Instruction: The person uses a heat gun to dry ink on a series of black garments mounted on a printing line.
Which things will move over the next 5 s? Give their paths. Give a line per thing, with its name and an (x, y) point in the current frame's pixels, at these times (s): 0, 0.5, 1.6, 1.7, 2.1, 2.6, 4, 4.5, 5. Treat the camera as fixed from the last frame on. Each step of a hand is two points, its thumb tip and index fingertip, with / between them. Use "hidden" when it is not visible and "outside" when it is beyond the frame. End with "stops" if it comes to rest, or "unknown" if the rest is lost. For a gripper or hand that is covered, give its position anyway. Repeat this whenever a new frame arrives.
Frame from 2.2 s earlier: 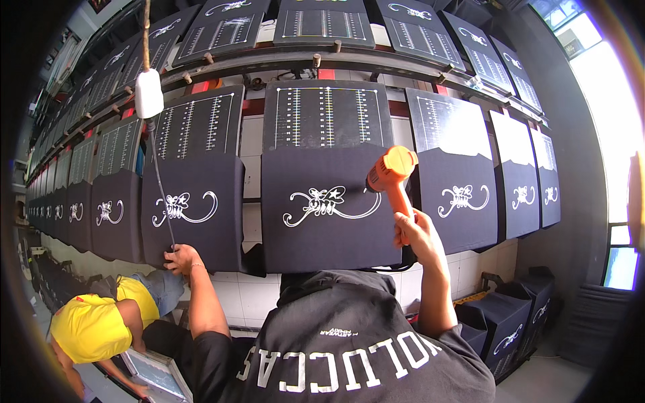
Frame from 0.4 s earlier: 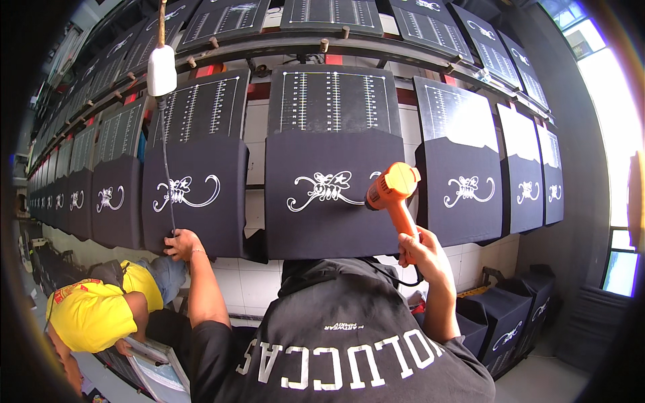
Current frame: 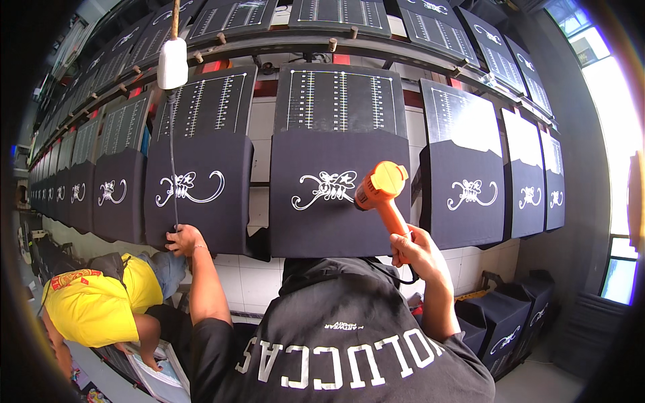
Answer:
orange heat gun: (384, 195) (367, 183) (343, 173) (355, 172) (375, 178) (373, 166) (344, 168) (330, 169) (312, 171)
power cord with white socket: (172, 66) (187, 63) (214, 59) (213, 57) (222, 59) (216, 58) (224, 58) (230, 55) (232, 52)
right hand: (393, 234)/(394, 239) (375, 223)/(377, 230) (349, 214)/(351, 221) (355, 213)/(357, 220) (375, 216)/(376, 225) (375, 202)/(375, 213) (350, 206)/(353, 214) (339, 205)/(342, 213) (322, 210)/(328, 215)

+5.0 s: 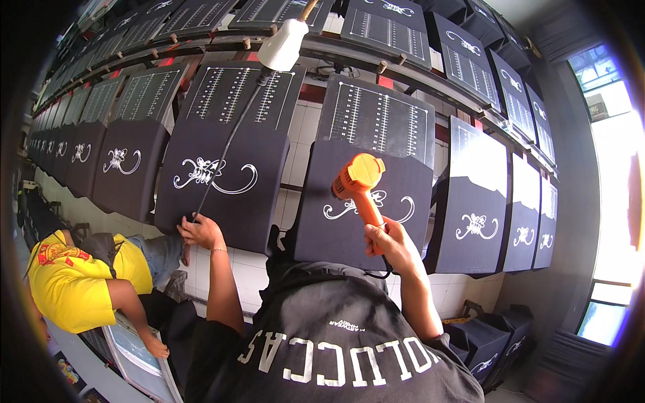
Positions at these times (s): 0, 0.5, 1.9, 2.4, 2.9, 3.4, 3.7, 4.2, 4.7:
orange heat gun: (361, 186) (376, 191) (357, 213) (350, 201) (349, 208) (395, 201) (417, 223) (343, 207) (211, 150)
power cord with white socket: (282, 47) (285, 49) (290, 39) (290, 41) (291, 46) (268, 55) (251, 62) (128, 79) (134, 56)
left hand: (194, 215)/(183, 217) (194, 214)/(184, 217) (195, 213)/(184, 216) (195, 213)/(184, 217) (196, 212)/(185, 215) (194, 211)/(184, 214) (192, 213)/(183, 214) (128, 214)/(129, 217) (110, 187)/(109, 193)
right hand: (367, 224)/(366, 229) (381, 227)/(379, 231) (368, 250)/(367, 255) (359, 239)/(359, 242) (359, 248)/(359, 250) (396, 239)/(392, 240) (413, 257)/(411, 258) (343, 250)/(342, 247) (203, 185)/(214, 192)

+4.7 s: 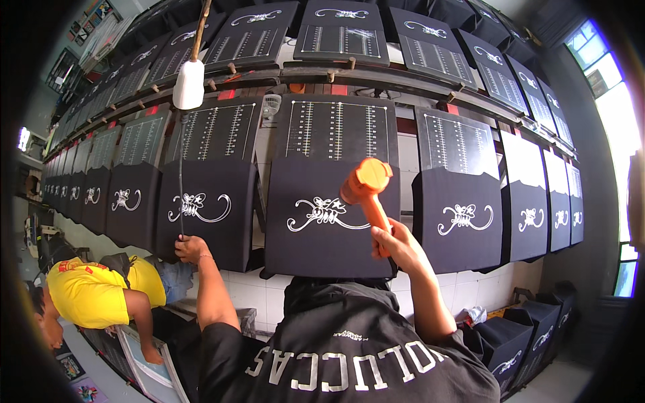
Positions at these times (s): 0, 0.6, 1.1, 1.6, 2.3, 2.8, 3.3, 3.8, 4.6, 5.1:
orange heat gun: (369, 191) (363, 177) (389, 195) (388, 193) (399, 195) (400, 208) (397, 216) (381, 220) (356, 212) (352, 209)
power cord with white socket: (188, 87) (239, 118) (234, 112) (227, 85) (213, 84) (229, 90) (235, 88) (232, 80) (235, 81) (229, 98)
right hand: (374, 227)/(374, 231) (366, 215)/(369, 218) (392, 229)/(393, 238) (388, 229)/(390, 235) (398, 228)/(399, 236) (400, 240)/(400, 246) (400, 251)/(399, 256) (387, 256)/(387, 260) (361, 247)/(364, 253) (354, 246)/(357, 249)

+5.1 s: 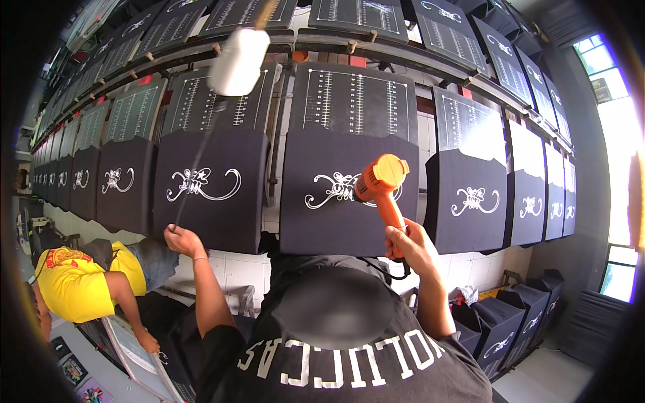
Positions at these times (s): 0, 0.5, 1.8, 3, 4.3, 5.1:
orange heat gun: (384, 187) (370, 184) (385, 179) (393, 170) (358, 166) (329, 169)
power cord with white socket: (238, 63) (138, 45) (291, 15) (276, 19) stops
left hand: (169, 225)/(168, 227) (127, 211)/(128, 212) (166, 188)/(160, 179) (423, 251)/(435, 269) (414, 248)/(426, 260) (406, 245)/(419, 254)
right hand: (388, 226)/(386, 230) (373, 225)/(373, 228) (384, 218)/(383, 221) (392, 206)/(390, 212) (362, 204)/(361, 209) (337, 209)/(340, 212)

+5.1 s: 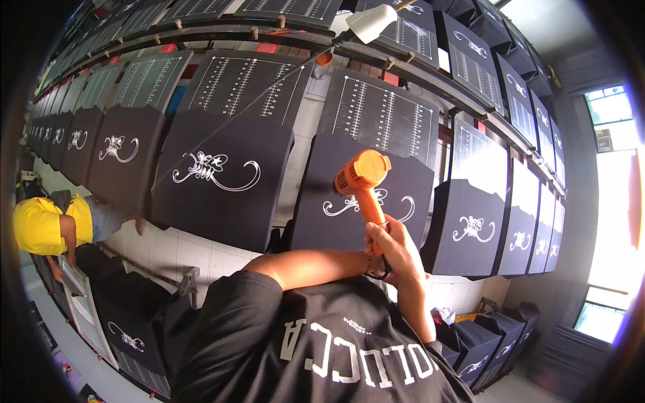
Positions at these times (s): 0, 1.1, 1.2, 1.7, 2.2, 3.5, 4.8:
orange heat gun: (364, 182) (386, 203) (386, 203) (366, 213) (352, 208) (355, 211) (410, 208)
right hand: (367, 223)/(366, 225) (389, 242)/(385, 240) (388, 243)/(383, 243) (370, 253)/(366, 255) (352, 250)/(351, 252) (350, 251)/(350, 254) (404, 242)/(399, 247)

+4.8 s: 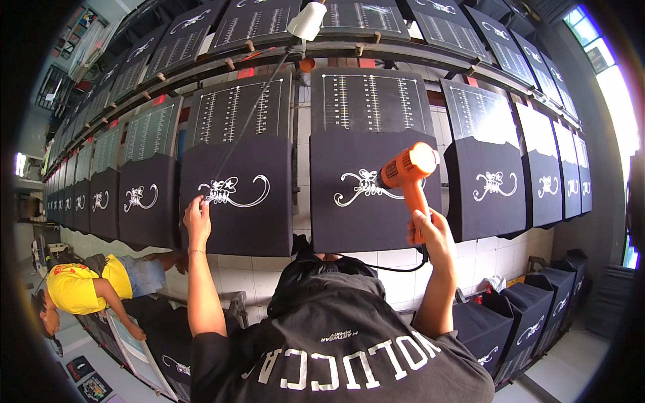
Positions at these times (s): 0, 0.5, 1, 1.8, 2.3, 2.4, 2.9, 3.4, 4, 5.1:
orange heat gun: (411, 176) (408, 162) (255, 174) (239, 170) (243, 169) (245, 168) (252, 172) (254, 183) (244, 198) (212, 190)
power cord with white socket: (307, 22) (80, 89) (75, 118) (113, 138) (113, 139) (112, 138) (116, 135) (123, 128) (125, 116) (111, 123)
left hand: (205, 202)/(201, 196) (136, 239)/(138, 240) (107, 230)/(108, 231) (123, 236)/(122, 237) (119, 233)/(119, 236) (120, 232)/(119, 235) (120, 230)/(119, 232) (125, 225)/(124, 228) (128, 229)/(123, 235) (133, 228)/(130, 237)
right hand: (414, 211)/(412, 218) (404, 195)/(403, 204) (256, 210)/(262, 214) (234, 204)/(243, 213) (235, 204)/(245, 211) (237, 202)/(246, 209) (244, 206)/(253, 215) (246, 218)/(254, 225) (237, 234)/(246, 240) (211, 225)/(222, 228)

